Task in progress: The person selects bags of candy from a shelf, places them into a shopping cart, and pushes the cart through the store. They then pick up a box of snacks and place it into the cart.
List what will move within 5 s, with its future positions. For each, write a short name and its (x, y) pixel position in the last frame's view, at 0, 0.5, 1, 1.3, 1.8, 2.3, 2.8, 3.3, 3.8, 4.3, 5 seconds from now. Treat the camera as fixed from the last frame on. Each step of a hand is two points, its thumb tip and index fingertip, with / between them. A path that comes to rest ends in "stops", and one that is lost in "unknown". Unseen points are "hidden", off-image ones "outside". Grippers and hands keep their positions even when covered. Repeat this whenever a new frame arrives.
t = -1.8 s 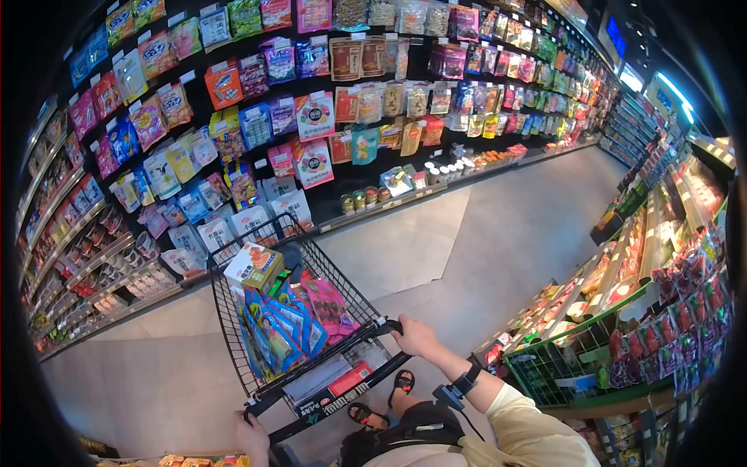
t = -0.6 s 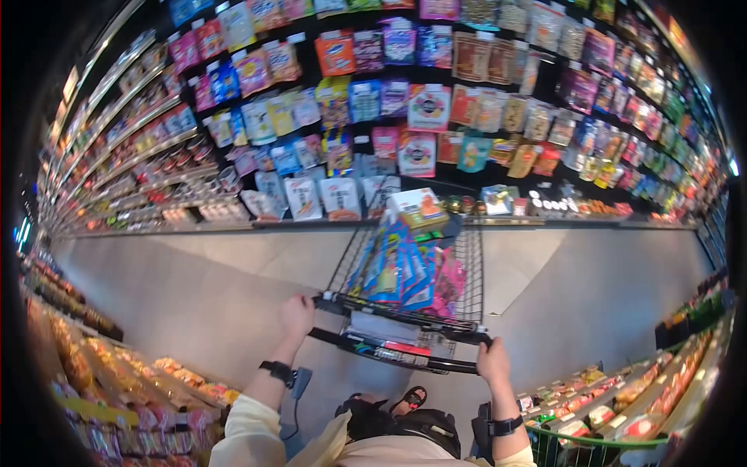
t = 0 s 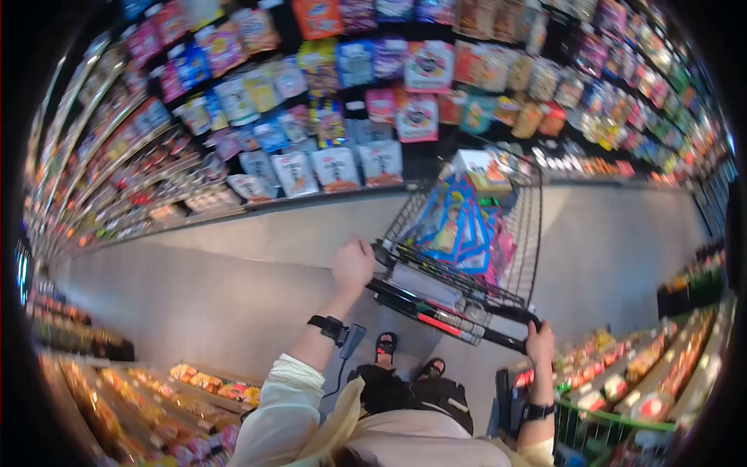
black wire shopping cart: (461, 251) (493, 212) (534, 202) (553, 195) (593, 195) (626, 188) (646, 191) (662, 192) (673, 192) (682, 192) (692, 196)
left hand: (364, 242)/(361, 247) (405, 187)/(400, 193) (459, 155)/(452, 159) (489, 150)/(481, 155) (542, 152)/(536, 156) (588, 145)/(584, 143) (615, 151)/(612, 148) (631, 152)/(627, 146) (648, 155)/(646, 150) (662, 162)/(661, 159) (677, 169)/(676, 167)
right hand: (533, 324)/(539, 327) (542, 306)/(544, 314) (570, 279)/(572, 289) (581, 279)/(584, 288) (611, 273)/(613, 281) (635, 257)/(635, 265) (654, 247)/(652, 257) (668, 238)/(666, 246) (679, 230)/(678, 236) (688, 228)/(687, 234) (698, 224)/(696, 229)

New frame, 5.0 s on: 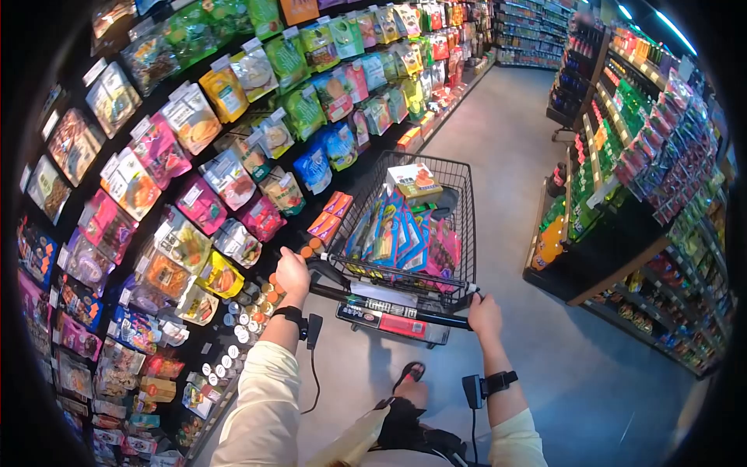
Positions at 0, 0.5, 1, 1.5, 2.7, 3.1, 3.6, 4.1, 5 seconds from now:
black wire shopping cart: (405, 242) (440, 172) (467, 130) (478, 104) (499, 75) (500, 73) (500, 73) (505, 76) (503, 96)
left hand: (295, 254)/(290, 256) (353, 183)/(346, 184) (391, 135)/(386, 137) (412, 106)/(409, 108) (454, 71)/(451, 72) (457, 70)/(452, 71) (463, 71)/(461, 73) (481, 80)/(478, 83) (518, 114)/(515, 115)
right hand: (476, 295)/(483, 303) (505, 216)/(510, 224) (517, 165)/(522, 173) (519, 132)/(523, 140) (528, 94)/(531, 100) (528, 90)/(532, 94) (531, 91)/(536, 96) (540, 94)/(545, 97) (542, 98)/(545, 102)

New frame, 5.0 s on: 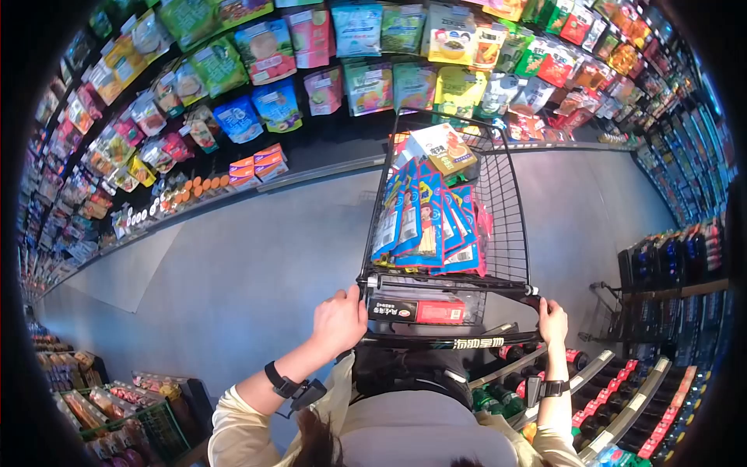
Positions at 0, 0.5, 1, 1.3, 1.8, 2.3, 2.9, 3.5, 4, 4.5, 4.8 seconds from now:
black wire shopping cart: (446, 228) (335, 236) (250, 222) (210, 218) (155, 229) (118, 237) (88, 251) (67, 274) (62, 280) (55, 285) (51, 288)
left hand: (362, 303)/(353, 299) (277, 340)/(266, 338) (227, 335)/(217, 332) (203, 325)/(194, 327) (167, 318)/(162, 323) (137, 314)/(137, 320) (102, 318)/(107, 322) (79, 325)/(84, 328) (72, 322)/(76, 325) (64, 322)/(67, 326) (59, 320)/(61, 323)
right hand: (545, 298)/(546, 306) (477, 271)/(484, 278) (374, 204)/(389, 209) (308, 174)/(325, 178) (212, 163)/(226, 161) (151, 178)/(161, 174) (103, 204)/(111, 199) (74, 233)/(80, 227) (65, 241)/(70, 236) (57, 253)/(60, 248) (53, 258)/(56, 253)

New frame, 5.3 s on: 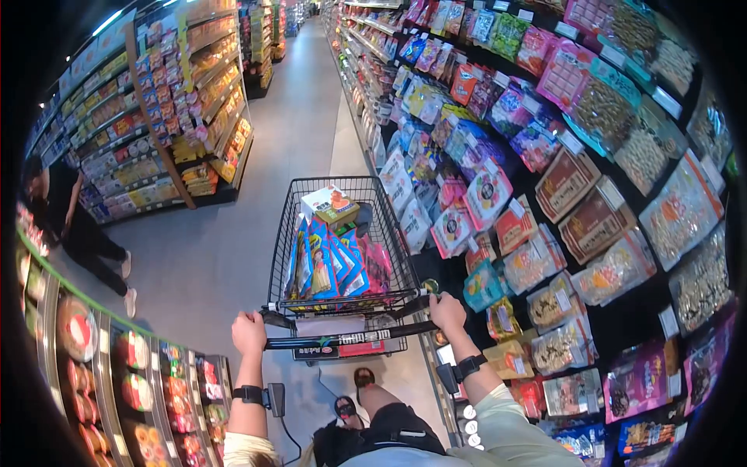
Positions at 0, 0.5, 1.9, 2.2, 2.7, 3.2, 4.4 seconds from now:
black wire shopping cart: (338, 263) (325, 183) (313, 100) (314, 96) (304, 93) stops
stack of blue straw candy bags: (326, 263) (326, 263) (326, 263) (326, 263) (326, 263) (302, 97) (296, 115)
left hand: (255, 313)/(251, 321) (248, 214)/(244, 222) (268, 102)/(263, 106) (269, 99)/(264, 101) (263, 92)/(260, 93) (307, 90)/(299, 84) (297, 110)/(295, 112)
right hand: (433, 295)/(440, 302) (394, 204)/(401, 212) (344, 108)/(351, 113) (337, 100)/(342, 105) (315, 105)/(318, 110) (304, 106)/(306, 110) (289, 106)/(289, 110)

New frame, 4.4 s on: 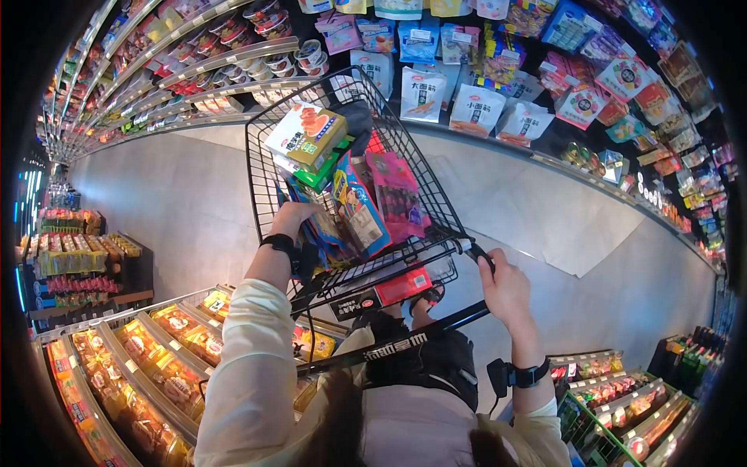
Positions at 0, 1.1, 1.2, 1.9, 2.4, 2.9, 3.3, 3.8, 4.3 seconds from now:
black wire shopping cart: (356, 204) (359, 245) (359, 245) (359, 245) (359, 245) (359, 245) (359, 245) (359, 245) (329, 228)
stack of blue straw candy bags: (327, 222) (495, 145) (534, 157) (584, 197) (554, 198) (539, 203) (518, 200) (360, 123) (273, 185)
left hand: (316, 217)/(308, 221) (541, 229)/(532, 177) (603, 247)/(594, 201) (634, 286)/(635, 252) (587, 256)/(581, 221) (583, 285)/(574, 244) (551, 267)/(542, 228) (335, 144)/(330, 129) (253, 186)/(251, 180)
right hand: (486, 261)/(493, 263) (610, 256)/(583, 224) (628, 280)/(608, 249) (602, 323)/(633, 308) (590, 328)/(610, 290) (579, 318)/(596, 277) (567, 318)/(585, 271) (515, 287)/(513, 262) (444, 283)/(460, 255)

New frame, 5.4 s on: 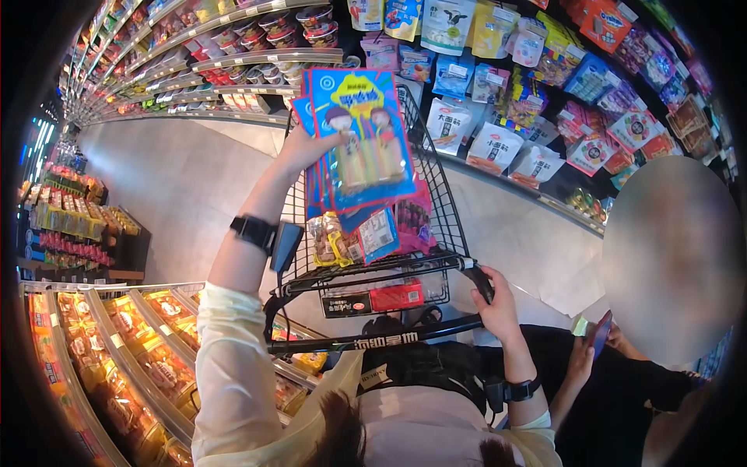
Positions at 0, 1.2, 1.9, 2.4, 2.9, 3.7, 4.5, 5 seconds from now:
black wire shopping cart: (368, 228) (370, 205) (370, 205) (370, 205) (369, 201) (365, 209) (376, 198) (377, 199)
stack of blue straw candy bags: (360, 138) (422, 160) (414, 163) (406, 170) stops
clear and yellow snack bag: (330, 239) hidden hidden (330, 238) (336, 233) (327, 230) (346, 229) (346, 225)
left hand: (346, 136)/(341, 121) (391, 155)/(387, 142) (412, 153)/(406, 130) (336, 233)/(320, 221) (341, 246)/(333, 213) (318, 237)/(304, 217) (329, 204)/(339, 200) (329, 215)/(336, 195)
right hand: (477, 292)/(486, 268) (452, 217)/(460, 188) (434, 195)/(439, 181) (459, 270)/(466, 242) (458, 283)/(467, 260) (459, 283)/(465, 263) (461, 276)/(467, 257) (468, 280)/(475, 260)

